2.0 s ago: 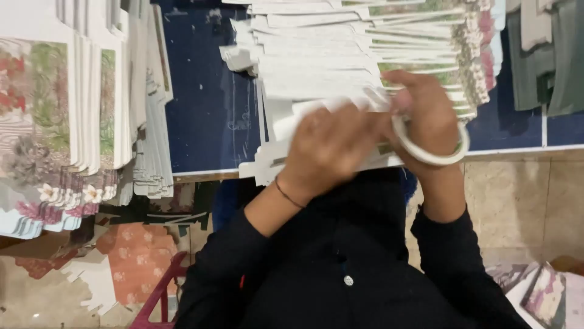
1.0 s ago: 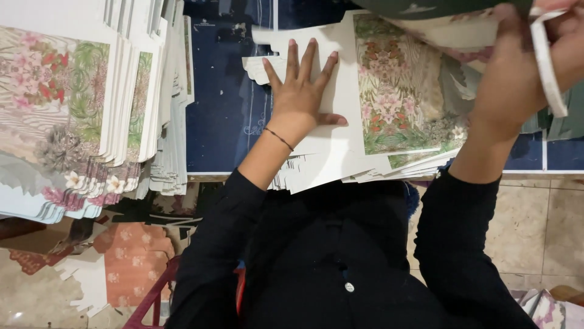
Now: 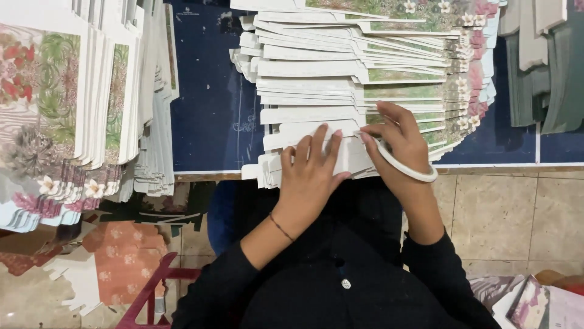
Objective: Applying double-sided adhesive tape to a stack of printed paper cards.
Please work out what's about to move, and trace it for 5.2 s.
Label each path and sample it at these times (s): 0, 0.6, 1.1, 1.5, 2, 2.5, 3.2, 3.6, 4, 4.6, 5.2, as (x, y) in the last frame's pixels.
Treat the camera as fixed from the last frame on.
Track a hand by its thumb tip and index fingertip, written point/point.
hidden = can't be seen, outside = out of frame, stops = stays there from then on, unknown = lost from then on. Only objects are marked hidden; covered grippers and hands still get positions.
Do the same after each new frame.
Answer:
white double-sided tape roll: (406, 163) (389, 181) (399, 188) (400, 188) (342, 199) (359, 201) (439, 186) (419, 166) (409, 184) (342, 201) (417, 177)
fanned stack of floral printed cards: (365, 73) (365, 73) (365, 73) (365, 73) (365, 73) (365, 73) (374, 84) (372, 94) stops
left hand: (347, 174)/(338, 135) (349, 162)/(333, 125) (310, 190)/(293, 147) (311, 191)/(300, 149) (280, 174)/(255, 134) (291, 183)/(260, 135) (354, 153)/(379, 127) (338, 146)/(355, 128) (358, 155)/(370, 140) (284, 185)/(264, 142) (300, 191)/(293, 145)
right hand: (366, 132)/(367, 129) (357, 144)/(358, 141) (367, 151)/(367, 146) (366, 153)/(363, 148) (297, 181)/(293, 177) (314, 175)/(317, 160) (391, 143)/(401, 147) (381, 134)/(387, 134) (372, 151)/(376, 150) (294, 186)/(296, 184) (374, 157)/(386, 155)

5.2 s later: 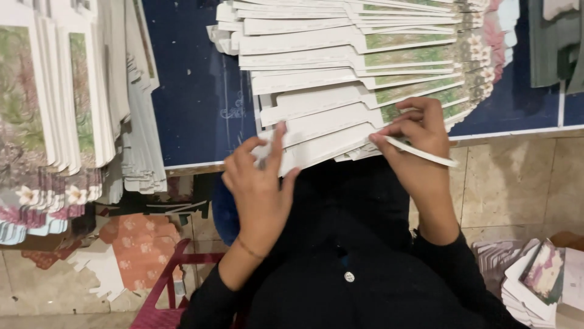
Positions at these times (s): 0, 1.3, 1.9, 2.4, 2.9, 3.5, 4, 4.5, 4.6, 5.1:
white double-sided tape roll: (420, 152) (407, 173) (332, 180) (417, 154) (456, 161) (409, 155) (357, 185) (350, 186) (383, 173) (427, 161)
fanned stack of floral printed cards: (370, 64) (370, 64) (370, 64) (370, 64) (371, 49) (364, 67) stops
left hand: (296, 175)/(282, 128) (347, 132)/(361, 112) (267, 165)/(254, 128) (283, 169)/(270, 126) (363, 59)/(413, 41) (347, 132)/(358, 119) (276, 161)/(276, 125) (283, 172)/(257, 134) (282, 171)/(257, 134) (361, 160)/(364, 111)
right hand: (372, 133)/(385, 129) (363, 137)/(368, 137) (280, 167)/(284, 166) (368, 133)/(381, 131) (408, 104)/(420, 106) (368, 119)/(371, 117) (309, 167)/(312, 164) (299, 167)/(307, 143) (332, 150)/(346, 143) (373, 131)/(388, 131)

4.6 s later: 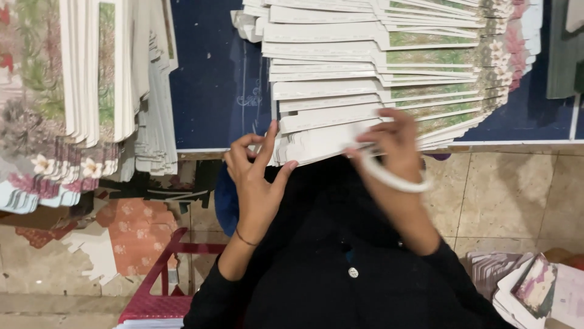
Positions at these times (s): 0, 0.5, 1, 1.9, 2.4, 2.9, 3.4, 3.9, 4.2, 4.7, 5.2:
white double-sided tape roll: (397, 170) (442, 161) (450, 148) (357, 177) (384, 164) (431, 158) (445, 143) (425, 158) (423, 173) (350, 180) (434, 156)
fanned stack of floral printed cards: (391, 66) (391, 66) (401, 45) (392, 62) (392, 62) (392, 62) (396, 49) (392, 59) stops
left hand: (295, 162)/(274, 122) (374, 156)/(383, 107) (346, 87)/(398, 72) (281, 148)/(287, 107) (292, 156)/(271, 114) (353, 153)/(364, 108) (354, 71)/(398, 54) (367, 132)/(379, 117) (350, 143)/(368, 125) (291, 160)/(281, 121) (295, 159)/(285, 118)
right hand: (348, 144)/(362, 139) (390, 128)/(405, 129) (405, 109)/(411, 111) (308, 160)/(311, 156) (334, 145)/(347, 141) (385, 128)/(397, 129) (413, 106)/(407, 107) (385, 120)/(389, 121) (380, 136)/(384, 132) (300, 159)/(304, 159) (385, 130)/(399, 132)

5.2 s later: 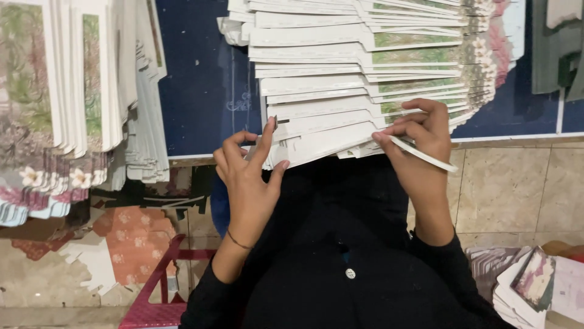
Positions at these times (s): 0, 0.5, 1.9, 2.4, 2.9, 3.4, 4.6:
white double-sided tape roll: (422, 154) (461, 151) (344, 176) (420, 153) (450, 153) (423, 141) (332, 173)
left hand: (287, 162)/(274, 121) (364, 97)/(375, 70) (282, 165)/(269, 125) (287, 163)/(273, 125) (367, 130)/(382, 95) (333, 123)/(351, 110) (278, 160)/(259, 119)
right hand: (374, 130)/(388, 132) (406, 99)/(421, 105) (293, 165)/(298, 164) (372, 133)/(385, 133) (393, 115)/(409, 120) (382, 108)/(389, 105) (285, 160)/(286, 159)

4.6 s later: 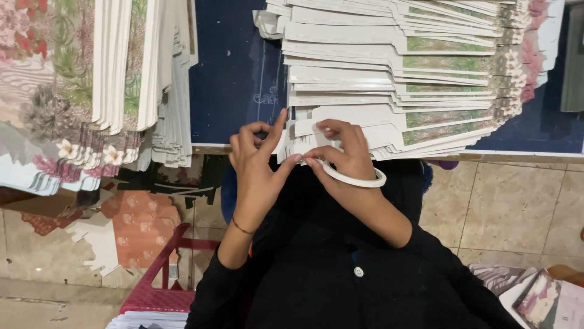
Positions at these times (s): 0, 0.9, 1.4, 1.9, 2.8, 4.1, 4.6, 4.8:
white double-sided tape roll: (353, 173) (478, 161) (451, 154) (440, 169) (371, 179) (492, 159) (444, 154) (436, 160)
fanned stack of floral printed cards: (408, 66) (413, 55) (410, 65) stops
left hand: (299, 156)/(285, 114) (383, 110)/(403, 81) (361, 134)/(381, 120) (371, 135)/(389, 116) (304, 155)/(309, 116) (388, 111)/(413, 85) (362, 130)/(378, 119) (376, 135)/(392, 123)
right hand: (307, 156)/(308, 155) (425, 111)/(436, 119) (409, 118)/(416, 109) (405, 129)/(410, 130) (323, 163)/(328, 161) (429, 111)/(446, 119) (406, 116)/(412, 118) (399, 124)/(402, 124)

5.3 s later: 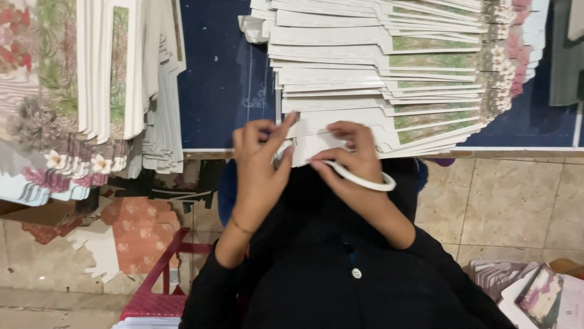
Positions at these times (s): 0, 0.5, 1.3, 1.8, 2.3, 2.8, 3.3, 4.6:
white double-sided tape roll: (363, 176) (366, 178) (476, 156) (434, 149) (424, 175) (350, 177) (349, 182) (429, 162)
left hand: (291, 153)/(295, 116) (296, 162)/(288, 126) (373, 104)/(391, 77) (341, 138)/(361, 122) (348, 140)/(372, 119) (290, 158)/(283, 119) (288, 158)/(283, 119) (341, 154)/(346, 113)
right hand: (315, 159)/(318, 157) (318, 155)/(324, 145) (413, 111)/(426, 117) (394, 115)/(399, 115) (387, 136)/(389, 136) (302, 161)/(307, 162) (301, 165)/(306, 167) (384, 136)/(395, 136)

